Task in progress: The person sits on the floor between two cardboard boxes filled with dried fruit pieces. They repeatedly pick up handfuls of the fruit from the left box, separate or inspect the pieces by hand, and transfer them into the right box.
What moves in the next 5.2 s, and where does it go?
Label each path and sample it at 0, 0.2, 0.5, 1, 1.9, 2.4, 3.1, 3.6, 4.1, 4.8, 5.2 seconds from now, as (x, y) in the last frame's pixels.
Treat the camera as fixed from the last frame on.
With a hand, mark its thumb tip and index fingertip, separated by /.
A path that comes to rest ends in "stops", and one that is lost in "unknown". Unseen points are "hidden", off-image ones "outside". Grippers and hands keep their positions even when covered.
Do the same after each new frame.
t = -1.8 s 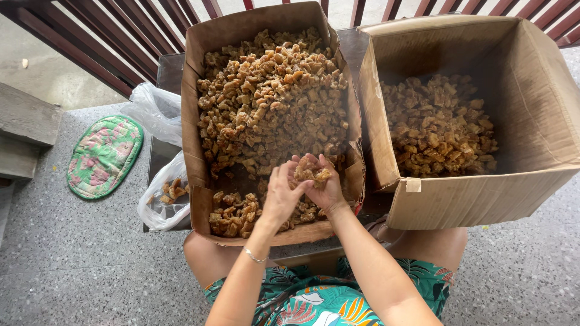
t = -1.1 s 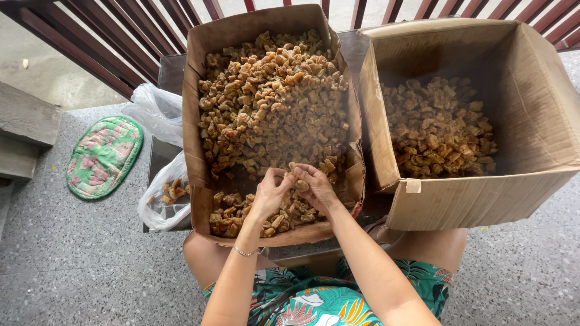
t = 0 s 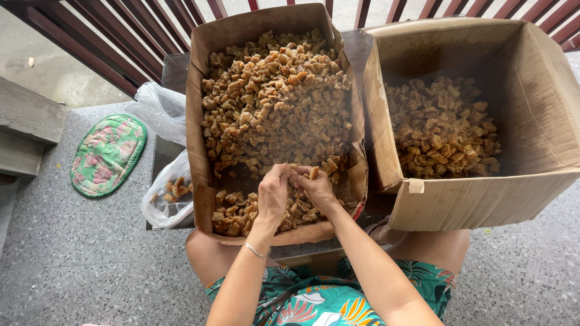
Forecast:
handful of dried fruit pieces: (307, 176) (308, 176) (302, 179) (306, 178) (307, 177) (306, 177) (306, 177) (314, 181) (312, 181) (316, 175) (454, 115)
left hand: (286, 171)/(285, 166) (277, 169)/(273, 166) (283, 166)/(288, 165) (286, 167)/(287, 177) (267, 164)/(273, 171) (295, 179)/(290, 170) (279, 163)/(284, 176) (299, 175)/(299, 167) (301, 153)/(304, 154) (279, 177)/(278, 168) (303, 218)/(312, 200)
right hand: (295, 175)/(291, 169) (298, 173)/(295, 166) (297, 176)/(289, 170) (295, 178)/(293, 178) (304, 168)/(300, 166) (303, 172)/(294, 174) (294, 178)/(292, 177) (325, 158)/(304, 164) (325, 156)/(298, 159) (322, 156)/(310, 157) (452, 95)/(454, 90)

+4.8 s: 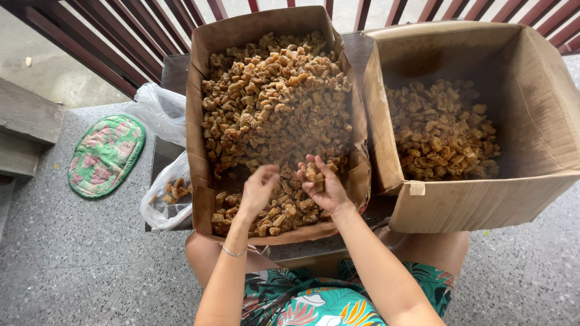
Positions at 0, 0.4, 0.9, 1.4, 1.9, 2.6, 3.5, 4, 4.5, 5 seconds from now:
handful of dried fruit pieces: (314, 175) (450, 114) hidden hidden hidden hidden hidden hidden hidden hidden
handful of dried fruit pieces: hidden hidden (293, 180) (307, 186) (326, 177) (312, 174) (309, 178) (311, 177) stops
left hand: (277, 177)/(276, 169) (302, 218)/(310, 200) (283, 181)/(291, 173) (278, 167)/(286, 159) (307, 200)/(298, 172) (300, 171)/(291, 155) (284, 165)/(298, 163) (303, 160)/(308, 160) (265, 163)/(277, 156) (309, 177)/(309, 171)
right hand: (320, 156)/(308, 158) (448, 95)/(450, 90) (344, 130)/(342, 126) (319, 160)/(299, 163) (337, 159)/(327, 160) (330, 158)/(304, 157) (321, 159)/(297, 158) (327, 158)/(300, 161) (332, 160)/(307, 156) (332, 160)/(307, 157)

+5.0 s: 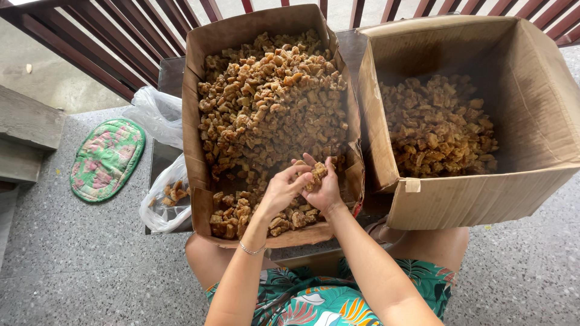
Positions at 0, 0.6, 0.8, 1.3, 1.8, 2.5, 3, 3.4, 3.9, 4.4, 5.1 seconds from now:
handful of dried fruit pieces: (314, 175) (310, 175) (310, 176) (314, 177) (309, 176) (326, 164) (438, 134) hidden hidden hidden hidden
left hand: (308, 176)/(308, 170) (284, 175)/(285, 156) (290, 171)/(288, 152) (304, 162)/(307, 148) (293, 158)/(298, 149) (252, 180)/(253, 173) (236, 203)/(218, 184) (289, 218)/(268, 185) (284, 176)/(279, 167) (285, 175)/(296, 166) (283, 172)/(293, 169)
right hand: (332, 159)/(306, 156) (332, 157)/(307, 153) (330, 157)/(305, 155) (327, 158)/(303, 156) (320, 158)/(306, 159) (341, 136)/(320, 146) (448, 102)/(469, 91) (350, 130)/(353, 118) (322, 162)/(320, 158) (319, 161)/(313, 159) (318, 162)/(307, 166)

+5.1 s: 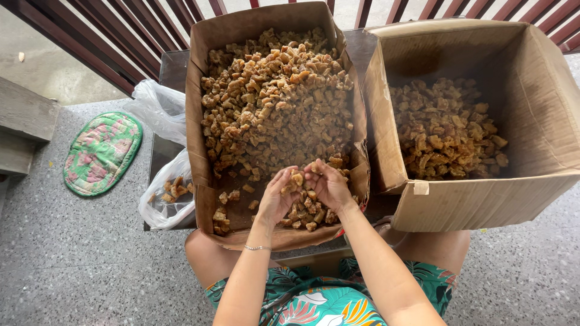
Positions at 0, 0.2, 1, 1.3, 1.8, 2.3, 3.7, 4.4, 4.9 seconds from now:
handful of dried fruit pieces: (301, 180) (299, 180) (302, 179) (302, 180) (313, 175) (311, 181) (301, 180) (300, 177) (305, 179)
left hand: (287, 171)/(297, 168) (286, 171)/(289, 166) (289, 174)/(294, 169) (295, 174)/(299, 170) (307, 179)/(309, 170) (305, 175)/(306, 165) (285, 170)/(295, 168) (297, 174)/(296, 167) (286, 172)/(299, 170)
right hand: (322, 162)/(311, 166) (315, 166)/(306, 163) (313, 166)/(305, 170) (310, 169)/(303, 171) (321, 162)/(313, 162) (319, 162)/(309, 168) (313, 168)/(304, 166) (306, 172)/(304, 171) (318, 169)/(312, 170)

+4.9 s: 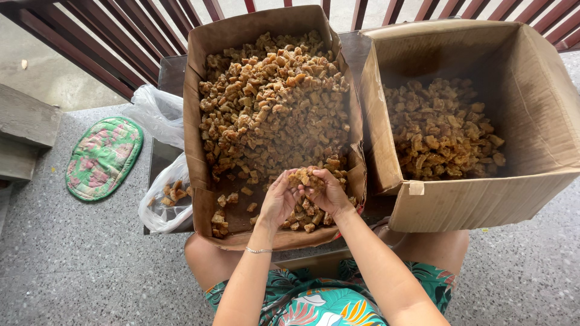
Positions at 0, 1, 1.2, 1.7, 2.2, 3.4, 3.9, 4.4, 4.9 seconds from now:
handful of dried fruit pieces: (304, 179) (307, 180) (309, 179) (300, 179) (295, 178) (324, 175) (318, 180) (318, 181) (452, 102)
left hand: (284, 173)/(297, 170) (292, 166)/(301, 176) (285, 166)/(292, 174) (292, 169)/(298, 181) (285, 167)/(286, 179) (296, 172)/(304, 159) (305, 172)/(307, 167) (269, 172)/(268, 165) (289, 179)/(281, 170)
right hand: (316, 169)/(310, 171) (315, 175)/(314, 173) (320, 169)/(320, 171) (303, 177)/(295, 172) (300, 180)/(292, 175) (343, 156)/(318, 152) (324, 161)/(307, 162) (323, 161)/(311, 159) (464, 87)/(451, 81)

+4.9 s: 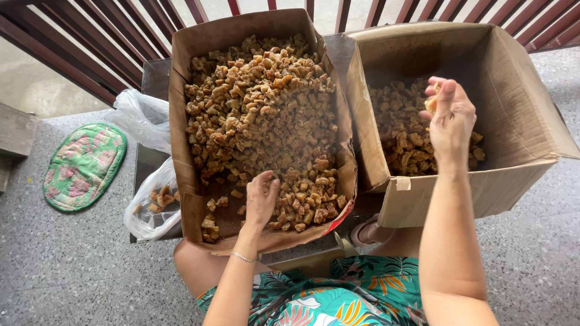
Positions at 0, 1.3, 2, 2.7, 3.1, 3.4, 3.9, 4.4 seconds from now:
handful of dried fruit pieces: hidden (294, 182) (301, 176) (305, 181) (308, 174) (304, 175) (309, 173) (310, 171)
left hand: (278, 180)/(271, 171) (276, 163)/(286, 164) (266, 226)/(260, 215) (289, 166)/(301, 172) (276, 172)/(288, 166) (285, 171)/(294, 171) (287, 165)/(288, 156) (271, 161)/(271, 151)
right hand: (444, 85)/(431, 80) (308, 159)/(286, 164) (315, 158)/(294, 160) (321, 158)/(296, 158) (329, 154)/(303, 153) (330, 154)/(301, 153) (326, 155)/(302, 155) (328, 153)/(306, 152)

